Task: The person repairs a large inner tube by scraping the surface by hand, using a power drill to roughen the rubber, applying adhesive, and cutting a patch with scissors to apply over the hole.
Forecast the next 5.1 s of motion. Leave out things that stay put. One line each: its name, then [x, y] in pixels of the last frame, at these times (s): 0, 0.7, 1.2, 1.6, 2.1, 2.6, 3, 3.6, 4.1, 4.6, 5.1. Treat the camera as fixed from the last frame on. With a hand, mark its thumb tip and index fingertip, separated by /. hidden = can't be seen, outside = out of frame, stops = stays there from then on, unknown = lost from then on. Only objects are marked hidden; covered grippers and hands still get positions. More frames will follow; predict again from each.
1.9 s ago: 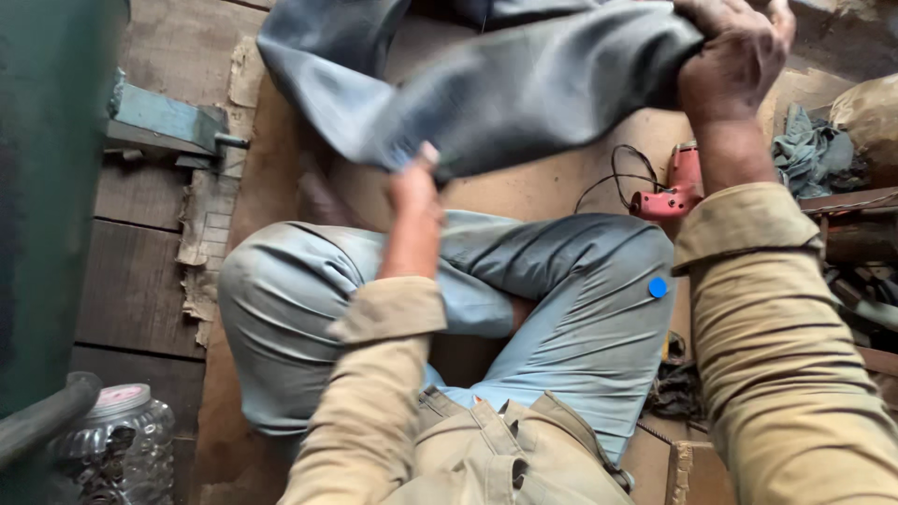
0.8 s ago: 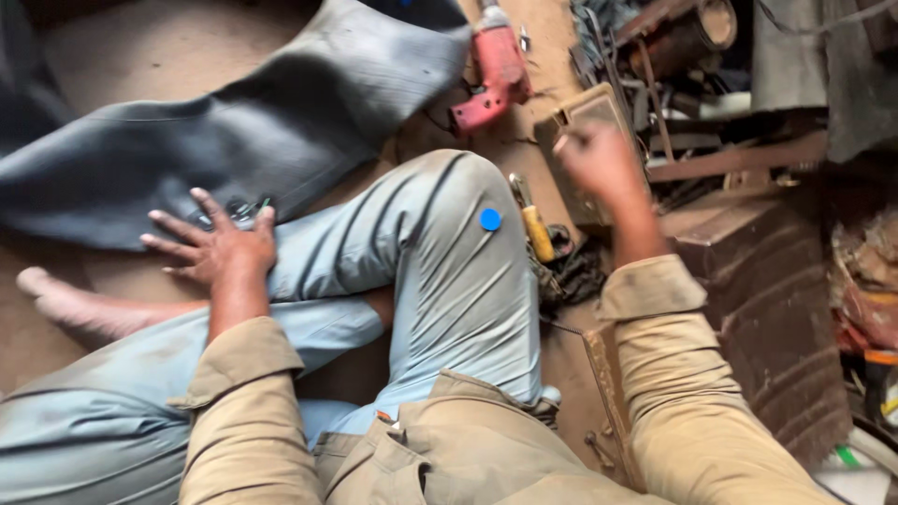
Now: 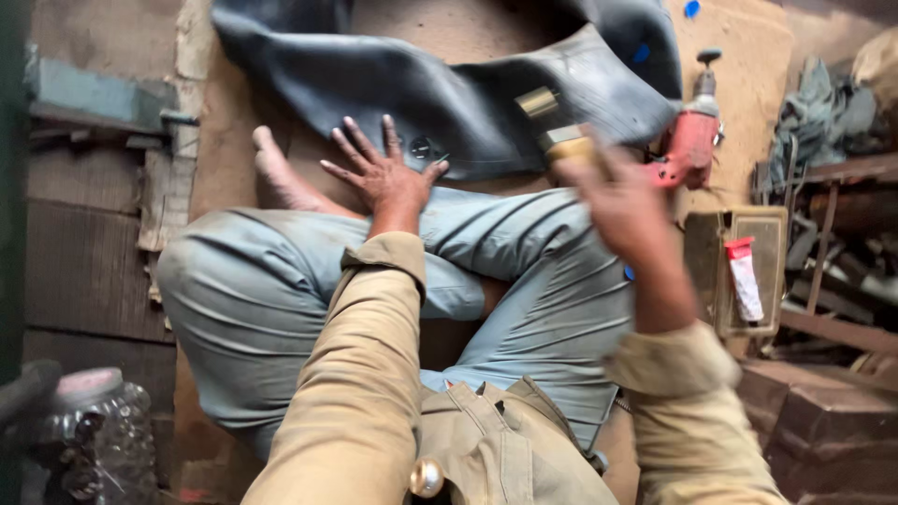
wooden-handled patch roller: [557, 133] [438, 169] [422, 149] [432, 160] [430, 167] [423, 150] [448, 170] [439, 160] [447, 158] [434, 136] [440, 147]
left hand: [446, 162]/[385, 111] [427, 164]/[382, 119] [425, 166]/[381, 120] [421, 157]/[382, 114] [423, 158]/[382, 114] [426, 158]/[382, 113] [425, 157]/[383, 111] [426, 160]/[379, 111] [432, 165]/[378, 112] [442, 166]/[375, 110] [439, 168]/[375, 111]
right hand: [564, 165]/[583, 126] [434, 173]/[444, 167] [422, 167]/[432, 170] [419, 161]/[429, 164] [413, 167]/[423, 164] [417, 162]/[429, 163] [426, 162]/[437, 158] [419, 158]/[433, 159] [435, 162]/[445, 156] [437, 159]/[451, 162] [433, 156]/[443, 152]

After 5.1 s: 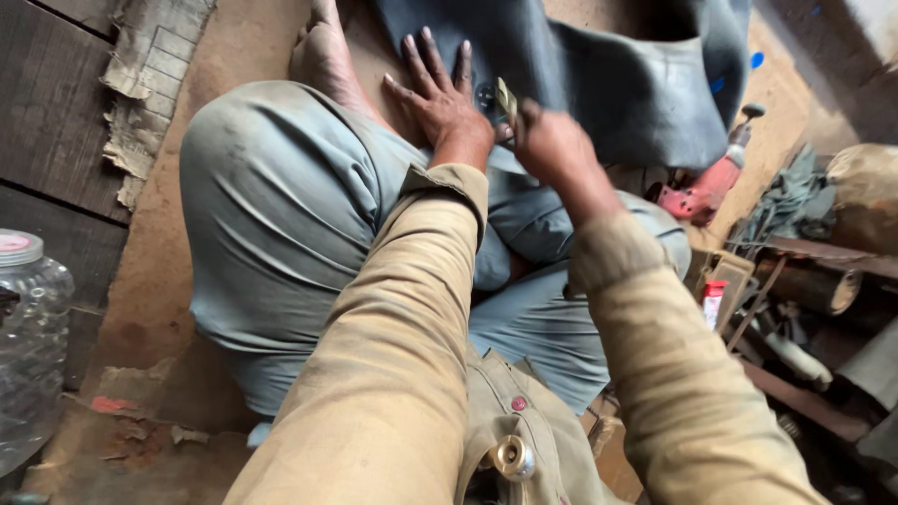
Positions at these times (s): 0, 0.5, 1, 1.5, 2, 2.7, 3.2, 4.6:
wooden-handled patch roller: [508, 105] [515, 113] [496, 101] [503, 102] [515, 119] [492, 96] [508, 128] hidden
left hand: [500, 127]/[460, 32] [504, 125]/[459, 32] [506, 130]/[455, 36] [504, 130]/[455, 35] [503, 129]/[459, 38] [499, 130]/[462, 45] [502, 121]/[477, 58] [533, 165]/[492, 60]
right hand: [511, 111]/[519, 113] [511, 115]/[518, 111] [508, 111]/[516, 102] [510, 115]/[514, 102] [511, 125]/[516, 118] [502, 124]/[514, 121] [510, 138]/[512, 146] [776, 402]/[768, 399]

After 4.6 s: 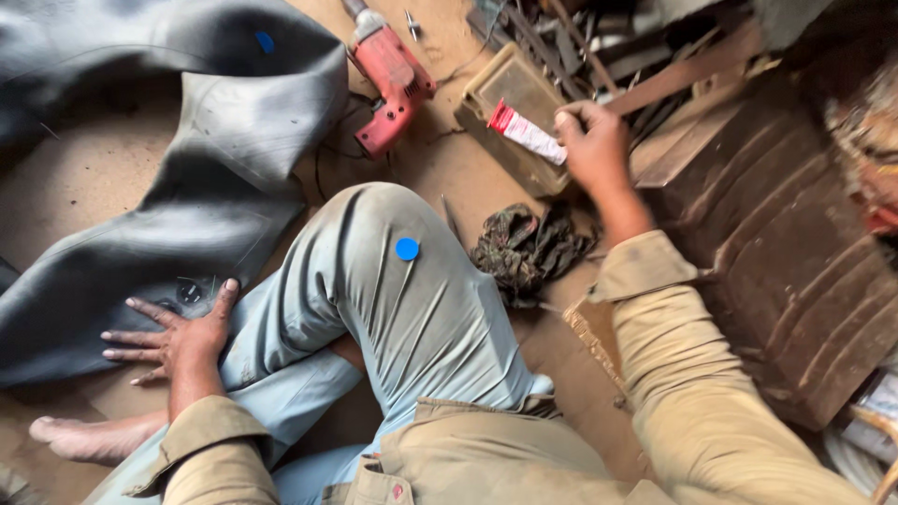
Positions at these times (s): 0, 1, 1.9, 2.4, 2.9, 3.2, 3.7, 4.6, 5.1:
large black rubber inner tube: [189, 210] [189, 210] [189, 210] [189, 210] [189, 210] [189, 210] [189, 210] [129, 267] [32, 260]
long metal tire lever: hidden [76, 213] outside outside outside [12, 360] [6, 318] hidden hidden
dark dirty rag: [530, 250] [164, 262] [175, 297] stops
left hand: [237, 286]/[125, 303] [177, 311]/[68, 335] [173, 312]/[65, 335] [173, 310]/[61, 333] [172, 308]/[64, 332] [173, 309]/[61, 333] [184, 319]/[71, 343] [28, 379]/[53, 343] outside
right hand: [556, 114]/[556, 115] [43, 128]/[164, 181] outside outside outside outside/[4, 331] outside [405, 176]/[432, 162] [159, 365]/[136, 317]

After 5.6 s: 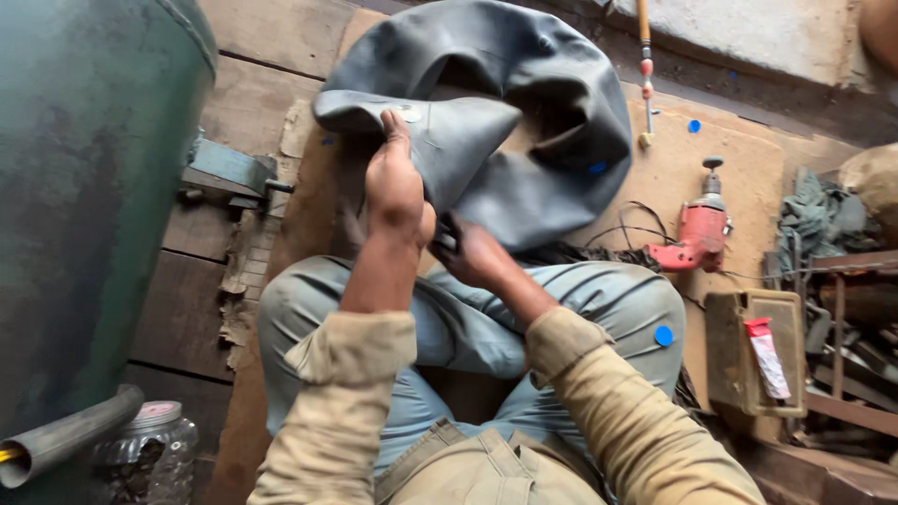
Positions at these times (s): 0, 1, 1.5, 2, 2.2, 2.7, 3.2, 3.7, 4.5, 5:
large black rubber inner tube: [470, 133] [425, 159] [417, 158] [424, 152] [424, 154] [442, 169] [495, 190] [443, 196] [433, 213] [413, 199]
red power drill with grinding wheel: [700, 231] [700, 231] [700, 231] [700, 231] [700, 231] [700, 231] [700, 231] [696, 247] [691, 309] [547, 333]
left hand: [388, 121]/[410, 116] [401, 221]/[423, 214] [398, 220]/[422, 213] [402, 217]/[427, 211] [400, 217]/[425, 212] [398, 219]/[422, 212] [394, 220]/[416, 212] [387, 221]/[412, 213] [390, 244]/[412, 232] [391, 232]/[414, 220]
right hand: [436, 248]/[439, 226] [441, 246]/[443, 240] [477, 214]/[477, 214] [442, 218]/[442, 203] [445, 201]/[449, 198] [727, 207]/[723, 198] [701, 310]/[685, 304] [712, 250]/[698, 253] [697, 381]/[689, 331] [602, 368]/[557, 388]

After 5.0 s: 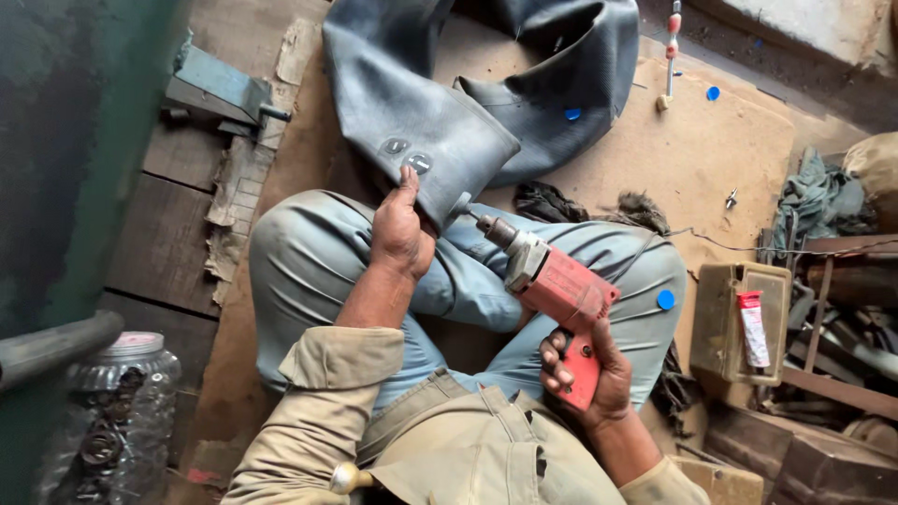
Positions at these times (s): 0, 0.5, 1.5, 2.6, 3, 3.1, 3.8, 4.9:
red power drill with grinding wheel: [558, 285] [538, 272] [524, 259] [533, 266] [530, 264] [534, 267] [526, 254] [522, 256]
right hand: [611, 322]/[563, 339] [583, 303]/[546, 331] [568, 286]/[532, 314] [575, 296]/[542, 325] [572, 293]/[539, 322] [577, 300]/[545, 329] [568, 285]/[534, 311] [566, 287]/[530, 313]

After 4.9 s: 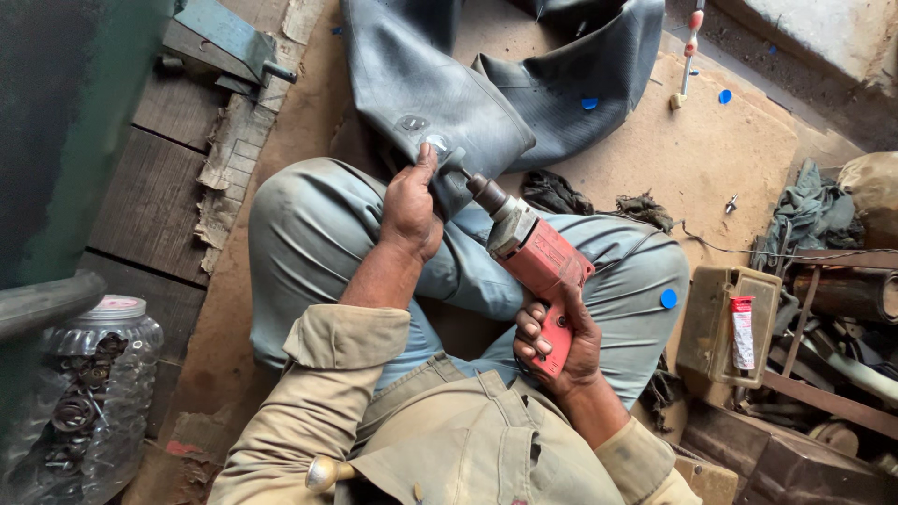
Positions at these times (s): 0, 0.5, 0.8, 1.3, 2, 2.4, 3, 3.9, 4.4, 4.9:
red power drill with grinding wheel: [537, 251] [534, 249] [533, 256] [538, 258] [543, 260] [549, 268] [541, 257] [549, 259] [542, 247] [553, 268]
right hand: [579, 287]/[540, 311] [578, 284]/[538, 307] [576, 289]/[540, 316] [579, 291]/[544, 318] [583, 293]/[549, 320] [588, 301]/[555, 327] [582, 292]/[546, 319] [589, 292]/[551, 318] [584, 281]/[545, 306] [591, 299]/[555, 326]

